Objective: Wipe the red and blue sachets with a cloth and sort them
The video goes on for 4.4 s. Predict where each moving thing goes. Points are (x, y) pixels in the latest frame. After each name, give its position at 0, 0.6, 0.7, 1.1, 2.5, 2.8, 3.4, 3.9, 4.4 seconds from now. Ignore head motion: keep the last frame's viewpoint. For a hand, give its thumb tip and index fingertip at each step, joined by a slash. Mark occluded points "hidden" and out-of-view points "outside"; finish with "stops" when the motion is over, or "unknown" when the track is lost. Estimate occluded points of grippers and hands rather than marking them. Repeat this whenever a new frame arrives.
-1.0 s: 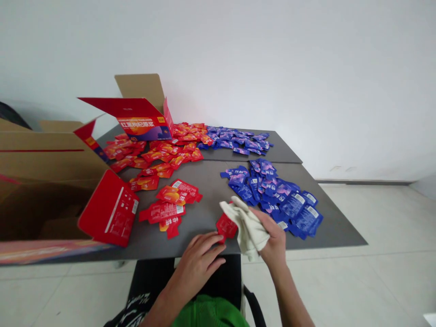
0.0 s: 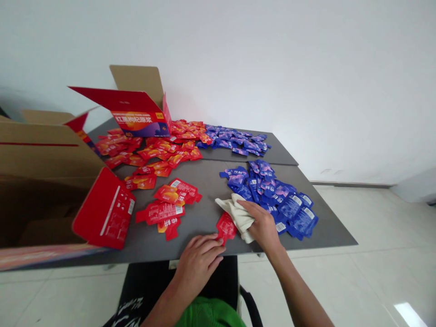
white cloth: (238, 214) (234, 224) (224, 236) (235, 218) (231, 220) (231, 225) (252, 224) (268, 249) (269, 254)
red sachet: (227, 227) (223, 232) (231, 214) (224, 229) (222, 232) (221, 235) (229, 222) (232, 215) (227, 199)
left hand: (220, 252)/(226, 250) (220, 252)/(226, 250) (220, 253)/(225, 251) (220, 253)/(226, 250) (220, 252)/(226, 250) (219, 252)/(225, 251) (227, 245)/(229, 239) (233, 224)/(228, 211) (233, 198)/(230, 207)
right hand: (244, 218)/(234, 204) (242, 225)/(234, 212) (233, 239)/(223, 226) (241, 221)/(233, 208) (236, 223)/(227, 211) (236, 228)/(227, 214) (254, 223)/(251, 211) (264, 244)/(262, 232) (267, 252)/(261, 239)

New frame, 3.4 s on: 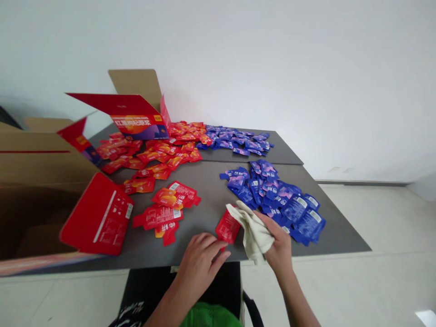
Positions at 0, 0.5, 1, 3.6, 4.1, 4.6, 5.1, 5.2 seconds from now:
white cloth: (252, 229) (270, 257) (271, 261) hidden hidden (262, 259) (272, 265) (271, 264)
red sachet: (229, 226) (232, 219) (226, 202) (162, 194) stops
red sachet: hidden hidden hidden hidden hidden (173, 150) (219, 220) (217, 222)
left hand: (227, 252)/(229, 245) (233, 228)/(228, 215) (232, 203)/(229, 211) (166, 166)/(162, 162) (165, 166)/(162, 161) (178, 149)/(177, 148) (220, 213)/(215, 196) (219, 216)/(211, 196)
right hand: (254, 228)/(252, 215) (266, 251)/(263, 237) (269, 260)/(262, 246) unknown

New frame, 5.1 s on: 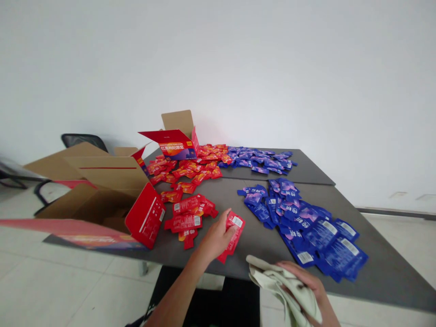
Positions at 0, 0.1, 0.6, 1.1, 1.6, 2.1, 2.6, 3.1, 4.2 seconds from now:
white cloth: (283, 286) (282, 286) (284, 288) (271, 251) (224, 235) (221, 245) (221, 248) (221, 252) (228, 241)
red sachet: (232, 233) (231, 235) (234, 237) (231, 238) (220, 254) (233, 226) (233, 226) (233, 227) (220, 253)
left hand: (234, 226)/(230, 210) (233, 228)/(227, 209) (233, 250)/(235, 232) (219, 276)/(224, 262) (218, 272)/(224, 267) stops
right hand: (283, 284)/(275, 269) (281, 283)/(274, 268) (280, 283)/(275, 266) (272, 245)/(274, 233) (234, 241)/(221, 229) (231, 247)/(218, 235) (232, 250)/(218, 239) (230, 254)/(217, 242) (236, 244)/(223, 233)

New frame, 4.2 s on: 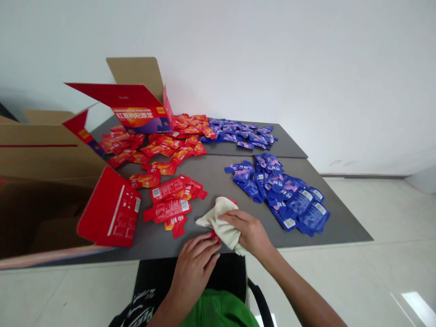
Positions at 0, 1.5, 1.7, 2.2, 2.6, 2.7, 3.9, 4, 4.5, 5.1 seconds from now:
white cloth: (223, 222) (221, 229) (218, 228) (254, 219) (266, 235) (263, 237) (243, 214) (247, 215) (243, 213) (238, 217)
red sachet: (215, 233) (223, 203) (223, 203) (222, 213) (224, 208) (226, 206) (225, 221) (227, 219) (225, 220) (224, 223)
left hand: (216, 252)/(222, 246) (214, 251)/(220, 247) (216, 251)/(221, 248) (224, 231)/(224, 223) (226, 218)/(217, 198) (225, 218)/(219, 196) (212, 251)/(223, 236) (213, 252)/(223, 237) (214, 251)/(222, 241) (216, 251)/(222, 243)
right hand: (231, 223)/(218, 215) (229, 227)/(216, 217) (224, 229)/(212, 219) (257, 217)/(256, 205) (267, 232)/(267, 219) (266, 233)/(265, 221) (252, 220)/(241, 205) (253, 218)/(245, 202) (248, 214)/(240, 200) (244, 218)/(237, 203)

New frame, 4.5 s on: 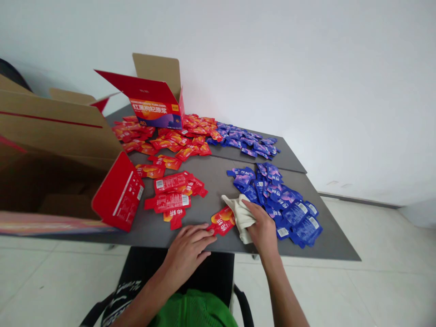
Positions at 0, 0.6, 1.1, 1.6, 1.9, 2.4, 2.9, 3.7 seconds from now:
white cloth: (240, 215) (236, 218) (235, 218) (234, 218) (230, 217) (230, 218) (228, 220) (254, 227)
left hand: (207, 249)/(217, 240) (210, 249)/(217, 241) (209, 249)/(217, 242) (208, 250)/(217, 242) (208, 251)/(217, 242) (209, 251)/(217, 242) (209, 252)/(216, 242) (219, 239)/(221, 229)
right hand: (245, 218)/(239, 203) (241, 220)/(236, 205) (241, 221)/(234, 205) (239, 220)/(233, 205) (237, 222)/(229, 208) (237, 221)/(229, 208) (235, 223)/(227, 210) (256, 224)/(258, 212)

